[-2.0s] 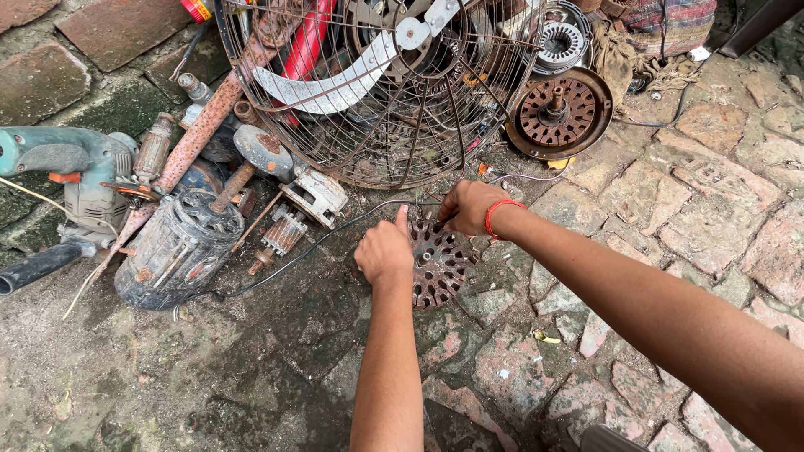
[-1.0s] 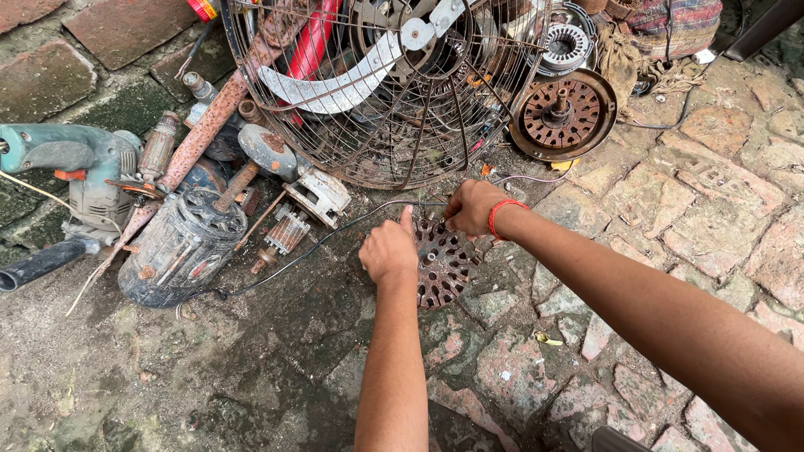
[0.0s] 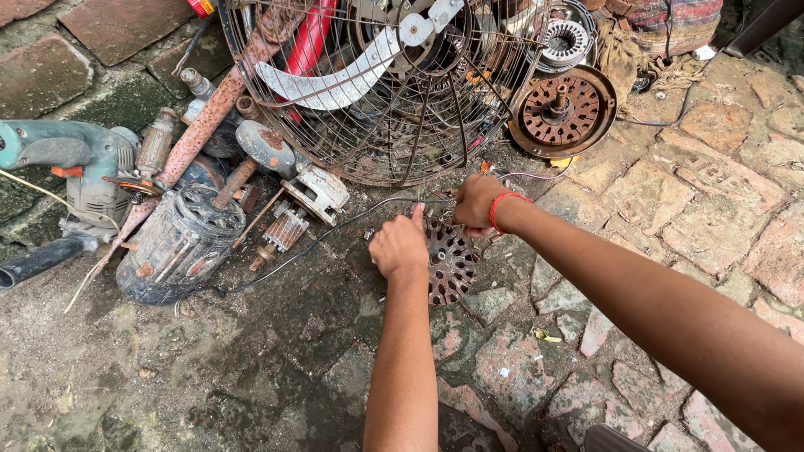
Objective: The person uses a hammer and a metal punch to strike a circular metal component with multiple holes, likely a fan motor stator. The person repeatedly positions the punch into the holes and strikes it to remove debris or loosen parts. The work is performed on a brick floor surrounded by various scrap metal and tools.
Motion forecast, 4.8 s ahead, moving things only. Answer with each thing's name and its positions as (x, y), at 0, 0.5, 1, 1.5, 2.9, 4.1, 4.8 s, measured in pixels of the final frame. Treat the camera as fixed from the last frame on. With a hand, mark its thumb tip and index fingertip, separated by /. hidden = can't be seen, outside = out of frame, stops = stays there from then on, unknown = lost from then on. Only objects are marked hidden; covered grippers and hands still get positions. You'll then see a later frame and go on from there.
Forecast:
round perforated metal stator: (436, 260) (436, 260) (435, 260) (434, 259) (409, 278) (408, 278) (399, 277)
left hand: (421, 207)/(408, 245) (419, 208)/(408, 247) (417, 208)/(407, 247) (415, 206)/(405, 244) (406, 217)/(392, 248) (408, 218)/(391, 248) (393, 216)/(384, 247)
right hand: (456, 219)/(460, 223) (457, 224)/(459, 230) (460, 224)/(463, 232) (453, 221)/(463, 224) (438, 246)/(437, 241) (441, 257)/(438, 247) (442, 234)/(443, 234)

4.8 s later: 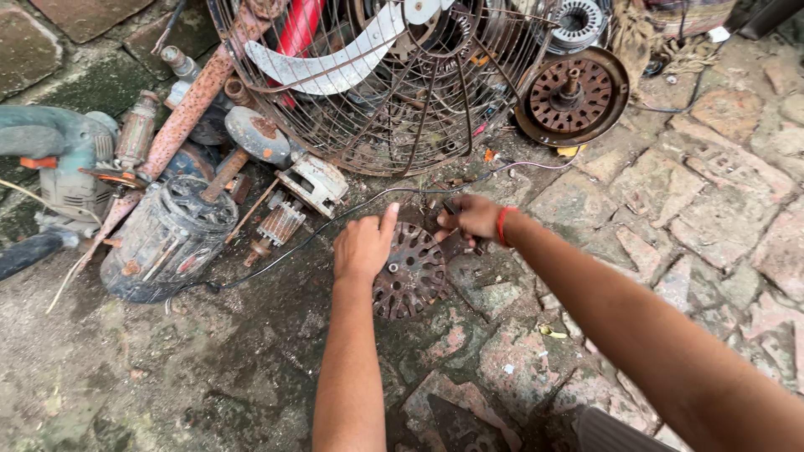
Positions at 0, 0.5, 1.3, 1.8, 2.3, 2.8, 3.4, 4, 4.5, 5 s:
round perforated metal stator: (400, 269) (411, 262) (422, 259) (421, 252) (422, 248) (424, 249) (432, 254) stops
metal punch (chisel): (457, 220) (466, 166) (471, 231) (443, 200) hidden hidden hidden hidden hidden hidden
left hand: (393, 204)/(383, 236) (405, 200)/(390, 225) (400, 208)/(392, 247) (403, 212)/(391, 245) (404, 209)/(396, 244) (404, 209)/(397, 247) (424, 212)/(409, 247) (426, 212)/(408, 239) (424, 209)/(406, 242) (425, 211)/(400, 234)
right hand: (443, 222)/(445, 222) (443, 188)/(455, 190) (445, 252)/(458, 241) (447, 218)/(446, 221) (438, 204)/(443, 197) (437, 211)/(440, 200) (445, 208)/(467, 183) (454, 216)/(466, 212) (443, 211)/(460, 191) (445, 212)/(451, 196)

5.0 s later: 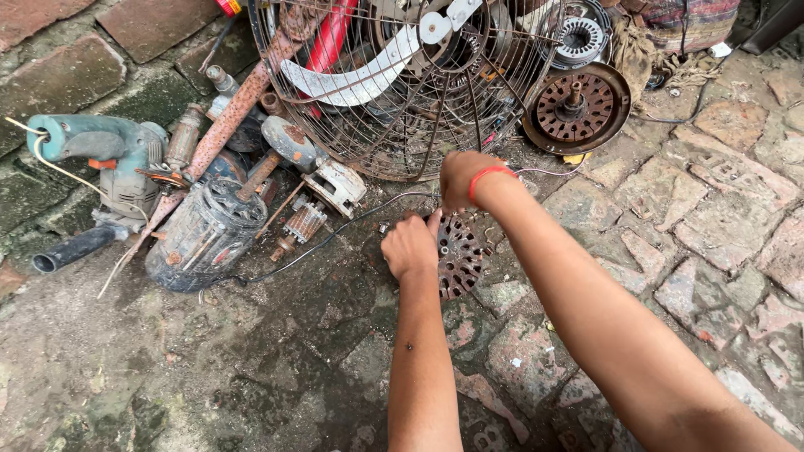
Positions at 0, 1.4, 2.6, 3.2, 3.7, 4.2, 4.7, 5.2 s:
round perforated metal stator: (443, 255) (430, 263) (432, 264) (433, 267) (428, 267) stops
metal punch (chisel): hidden (462, 229) (488, 208) (474, 229) (459, 214) (470, 201) (477, 183) (478, 209)
left hand: (439, 211)/(416, 232) (418, 213)/(410, 235) (425, 211)/(410, 229) (431, 212)/(412, 226) (426, 213)/(411, 237) stops
right hand: (456, 210)/(462, 196) (462, 226)/(471, 230) (480, 190)/(485, 210) (466, 215)/(488, 230) (455, 194)/(472, 219) (473, 176)/(481, 205) (469, 171)/(482, 195) (472, 191)/(474, 227)

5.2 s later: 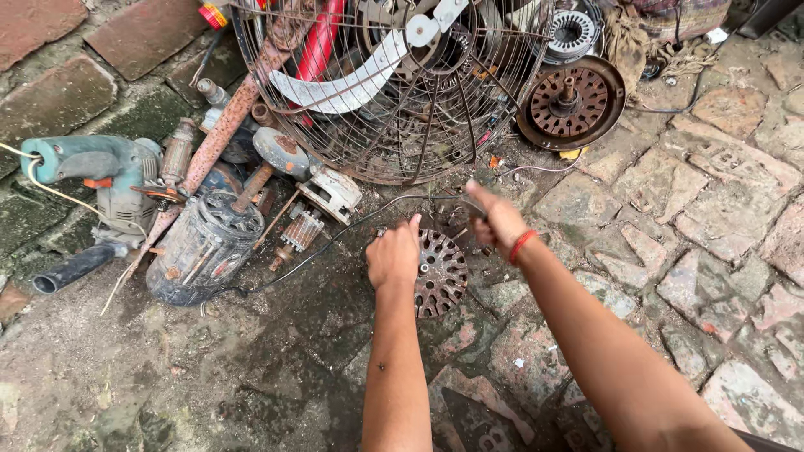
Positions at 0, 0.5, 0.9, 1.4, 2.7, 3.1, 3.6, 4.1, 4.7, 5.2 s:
round perforated metal stator: (426, 271) (431, 269) (438, 266) (436, 266) (434, 266) (434, 267) (436, 269) (429, 274) (412, 284) (409, 287)
metal punch (chisel): (475, 207) (471, 227) (457, 203) (454, 213) (452, 211) (457, 205) (463, 197) (470, 189) (459, 246) (450, 253)
right hand: (468, 189)/(472, 225) (450, 241)/(469, 248) (451, 204)/(468, 199) (451, 208)/(467, 203) (450, 206)/(467, 204) (439, 210)/(463, 205) (446, 211)/(464, 206) (461, 175)/(474, 185) (442, 244)/(441, 245) (440, 255)/(446, 255)

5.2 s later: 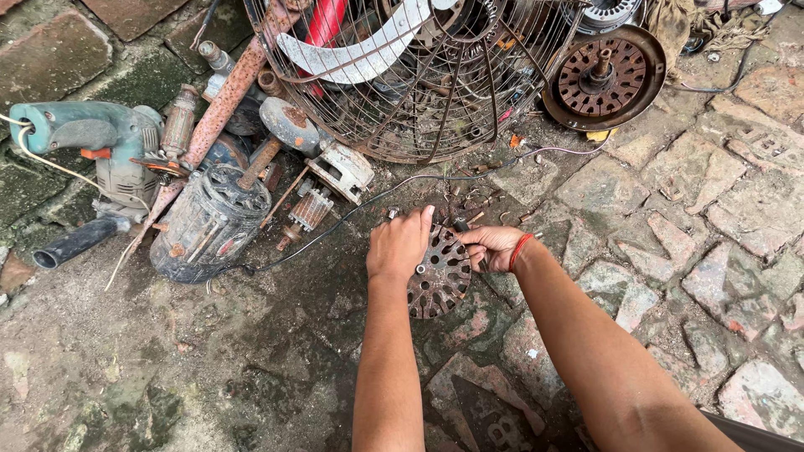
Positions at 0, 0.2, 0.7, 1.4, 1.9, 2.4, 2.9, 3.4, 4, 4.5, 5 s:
round perforated metal stator: (425, 270) (426, 271) (428, 272) (425, 273) (426, 271) (429, 268) (433, 261) (436, 260) (438, 257) stops
metal punch (chisel): (467, 234) (467, 235) (468, 245) (475, 239) (470, 238) (494, 165) (466, 205) (461, 202) (460, 200) (460, 199) (458, 192)
right hand: (457, 235)/(463, 235) (457, 239)/(455, 234) (450, 255)/(456, 247) (457, 231)/(466, 235) (457, 238)/(461, 238) (457, 170)/(472, 166) (443, 236)/(458, 221) (447, 235)/(460, 220) (443, 229)/(457, 215) (442, 220)/(460, 212) (465, 166)/(468, 160)

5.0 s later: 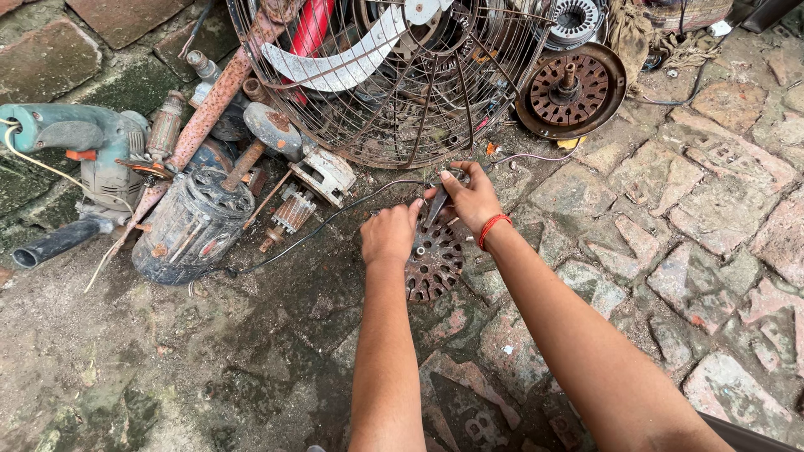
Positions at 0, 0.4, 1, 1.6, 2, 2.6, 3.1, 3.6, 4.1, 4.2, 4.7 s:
round perforated metal stator: (421, 256) (419, 256) (418, 256) (419, 255) (418, 251) (423, 250) (429, 255) (427, 255) (432, 256) (428, 255) (416, 273)
metal punch (chisel): (440, 197) (438, 206) (438, 203) (436, 199) (427, 200) (436, 161) (445, 193) (440, 198) (444, 207) (429, 216) (466, 212)
left hand: (419, 203)/(408, 230) (417, 201)/(406, 228) (418, 202)/(407, 231) (416, 202)/(405, 230) (405, 214)/(404, 223) (415, 204)/(405, 227) (421, 209)/(408, 224) (418, 208)/(408, 221) (424, 213)/(416, 227) (415, 214)/(408, 217) (428, 217)/(408, 237)
right hand: (446, 173)/(449, 167) (444, 183)/(450, 177) (438, 183)/(449, 176) (422, 194)/(447, 176) (405, 215)/(431, 184) (413, 165)/(438, 158) (422, 192)/(445, 193) (420, 200)/(441, 194) (430, 200)/(440, 194) (421, 205)/(432, 198) (446, 205)/(451, 217)

